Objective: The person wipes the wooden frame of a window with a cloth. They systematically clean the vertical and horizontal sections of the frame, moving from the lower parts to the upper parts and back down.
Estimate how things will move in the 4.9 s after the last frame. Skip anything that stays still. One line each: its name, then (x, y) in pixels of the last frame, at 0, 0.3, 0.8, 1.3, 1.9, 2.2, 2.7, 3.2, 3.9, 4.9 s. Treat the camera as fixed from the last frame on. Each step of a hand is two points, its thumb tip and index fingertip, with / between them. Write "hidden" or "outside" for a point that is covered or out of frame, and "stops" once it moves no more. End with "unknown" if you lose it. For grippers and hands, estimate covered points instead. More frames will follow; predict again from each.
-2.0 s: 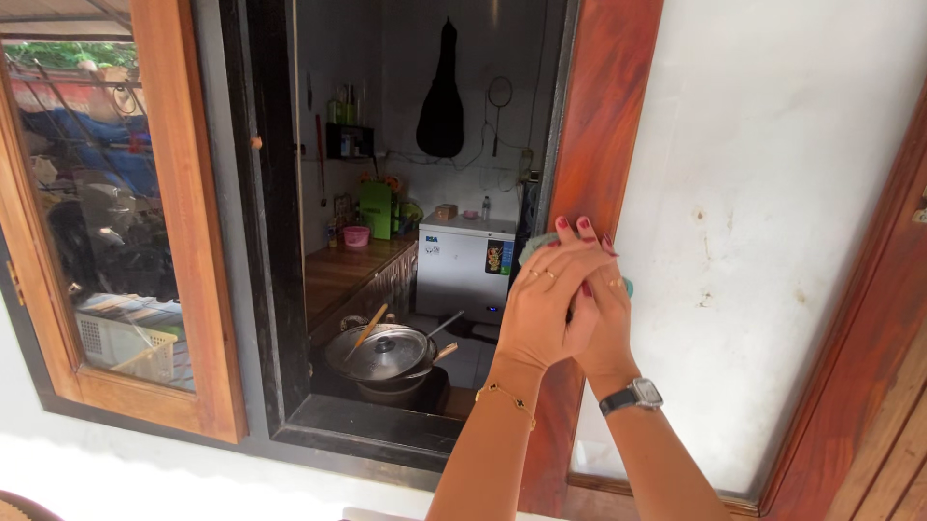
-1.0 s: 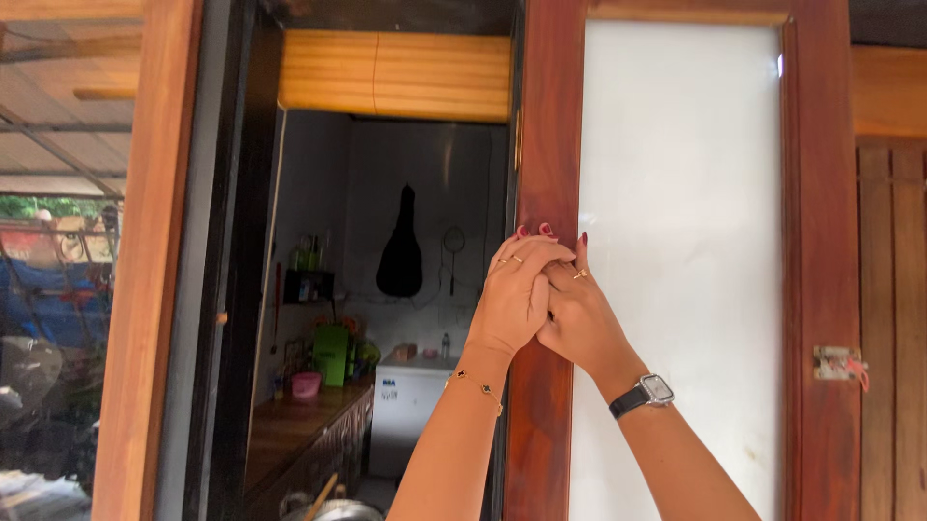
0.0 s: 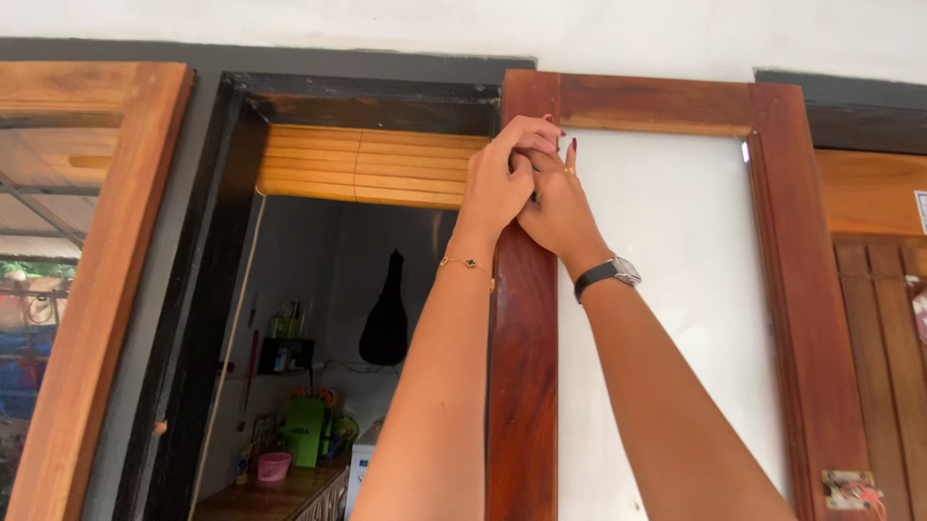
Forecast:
teal-green cleaning cloth: hidden hidden hidden hidden (554, 473) outside (544, 423) (547, 323) (531, 214) outside
left hand: (513, 159)/(551, 131) (537, 197)/(570, 198) (554, 323)/(585, 333) (554, 369)/(581, 383) (571, 497)/(595, 508) outside outside (516, 306)/(505, 277) (520, 295)/(508, 268) outside
right hand: (509, 190)/(504, 169) (521, 217)/(516, 194) (526, 342)/(530, 300) (523, 393)/(531, 387) (529, 506)/(534, 482) outside outside (545, 336)/(521, 319) (534, 229)/(525, 210) outside

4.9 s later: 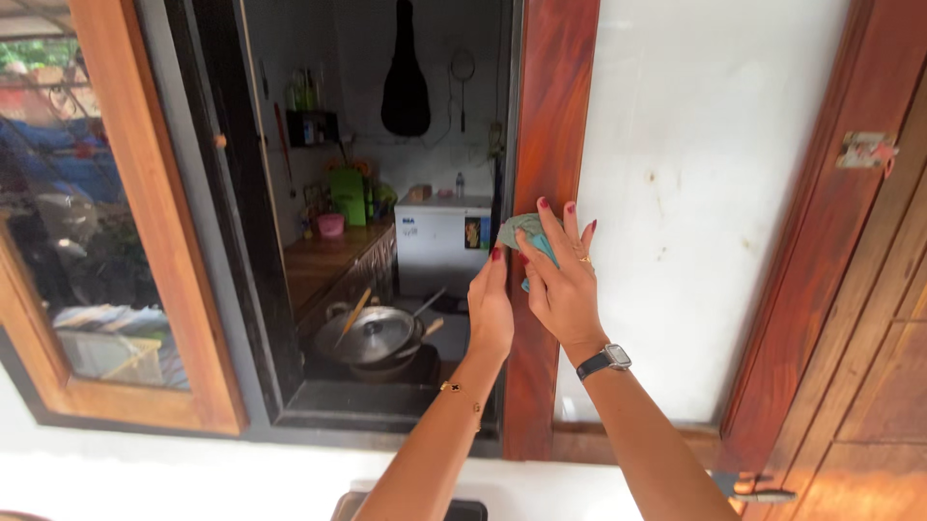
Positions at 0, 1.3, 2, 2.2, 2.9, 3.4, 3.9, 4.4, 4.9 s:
teal-green cleaning cloth: (530, 242) outside outside outside (881, 512) outside outside outside outside
left hand: (499, 254)/(513, 239) outside/(492, 486) outside outside (759, 403)/(761, 373) (854, 239)/(875, 185) outside outside outside
right hand: (533, 259)/(517, 238) outside outside outside (898, 485)/(859, 465) outside outside outside outside

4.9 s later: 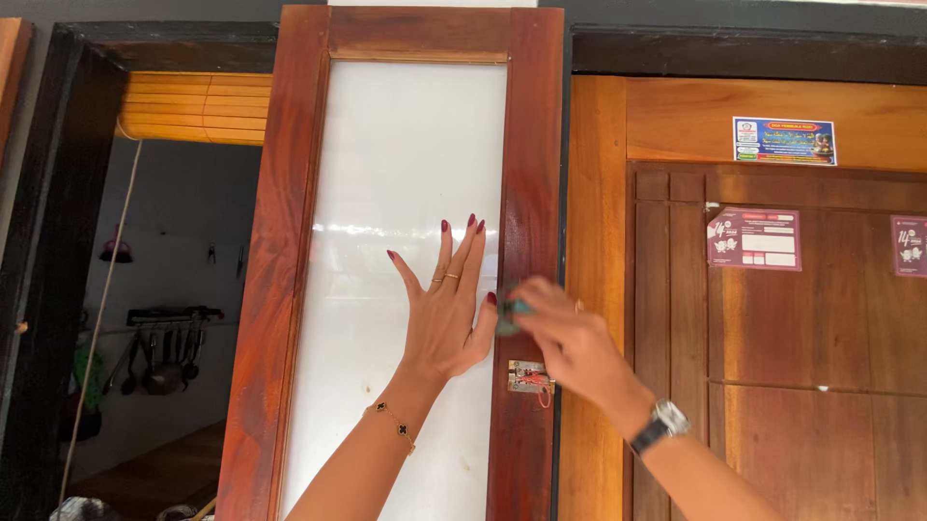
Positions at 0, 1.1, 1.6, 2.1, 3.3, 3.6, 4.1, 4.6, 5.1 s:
teal-green cleaning cloth: (511, 313) (489, 291) (481, 70) (486, 6) (521, 332) (511, 321) (474, 120) (467, 33) (466, 15)
left hand: (485, 300)/(475, 229) (470, 232)/(471, 176) (469, 116)/(452, 60) (479, 88)/(471, 45) (473, 296)/(477, 295) (490, 275)/(498, 236) (412, 151)/(410, 102) (277, 87)/(239, 38) (246, 94)/(242, 85)
right hand: (535, 325)/(513, 315) (513, 309)/(498, 296) (495, 91)/(484, 75) (489, 18)/outside (538, 351)/(518, 339) (537, 333)/(520, 324) (480, 139)/(473, 120) (466, 47)/(471, 32) (463, 33)/(465, 18)

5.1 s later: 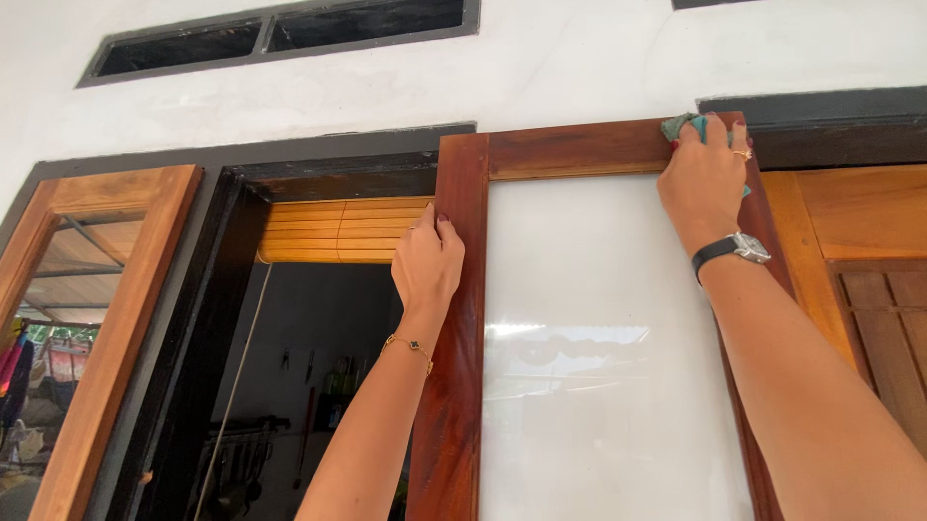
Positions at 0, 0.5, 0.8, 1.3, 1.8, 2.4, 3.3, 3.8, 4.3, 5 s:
teal-green cleaning cloth: (691, 133) (428, 167) (427, 183) (449, 379) outside outside hidden outside outside outside
left hand: (441, 221)/(431, 209) (429, 232)/(422, 212) (397, 233)/(391, 212) (367, 328)/(360, 309) outside outside outside outside outside outside
right hand: (685, 152)/(688, 136) (439, 184)/(426, 174) (442, 198)/(423, 192) (417, 422)/(394, 382) outside outside outside outside outside outside

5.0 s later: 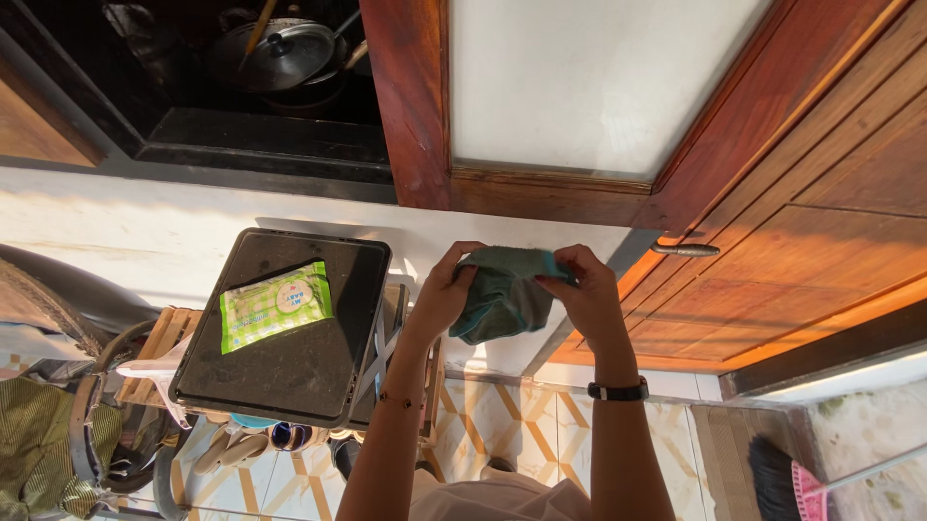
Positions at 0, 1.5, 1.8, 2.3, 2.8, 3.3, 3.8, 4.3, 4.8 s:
teal-green cleaning cloth: (504, 291) (614, 213) (510, 188) (649, 193) (551, 186) (504, 195) (628, 204) (485, 192) (633, 208)
left hand: (475, 266)/(487, 251) (438, 192)/(404, 160) (440, 191)/(409, 159) (439, 187)/(403, 153) (442, 184)/(393, 149) (437, 182)/(398, 135) (427, 197)/(396, 139) (419, 197)/(389, 140) (417, 197)/(392, 141)
right hand: (542, 282)/(546, 265) (606, 232)/(625, 205) (473, 195)/(489, 174) (638, 186)/(643, 182) (532, 211)/(538, 184) (462, 213)/(475, 181) (619, 228)/(618, 200) (470, 214)/(466, 185) (632, 226)/(631, 199)

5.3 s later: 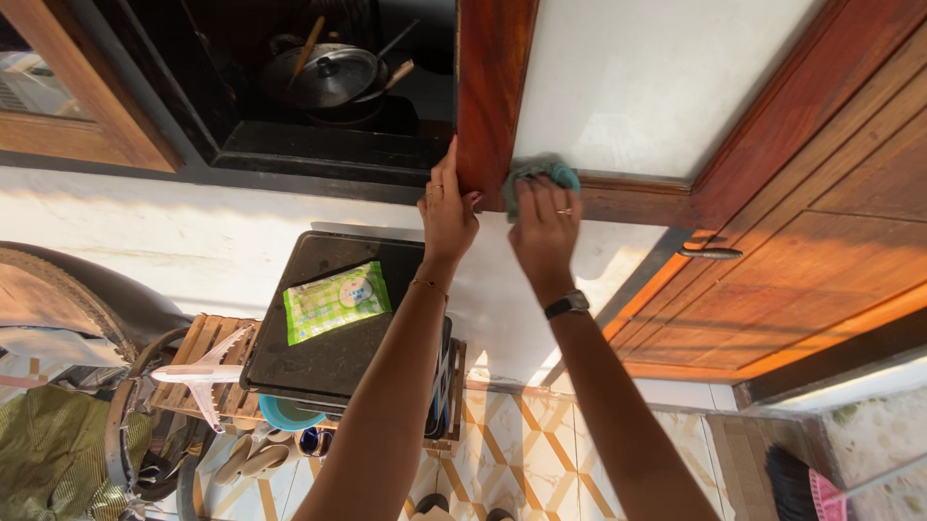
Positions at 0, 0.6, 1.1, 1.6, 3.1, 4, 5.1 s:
teal-green cleaning cloth: (540, 185) (547, 186) (677, 205) (582, 191) (553, 187) (564, 194) (497, 142)
left hand: (474, 193)/(456, 143) (479, 196)/(460, 147) (477, 197)/(461, 149) (471, 200)/(455, 152) (468, 200)/(458, 151) (473, 198)/(460, 150) (488, 224)/(444, 161)
right hand: (527, 207)/(523, 185) (526, 206)/(524, 184) (670, 213)/(670, 198) (570, 206)/(572, 181) (532, 201)/(526, 180) (542, 214)/(535, 193) (487, 169)/(458, 147)

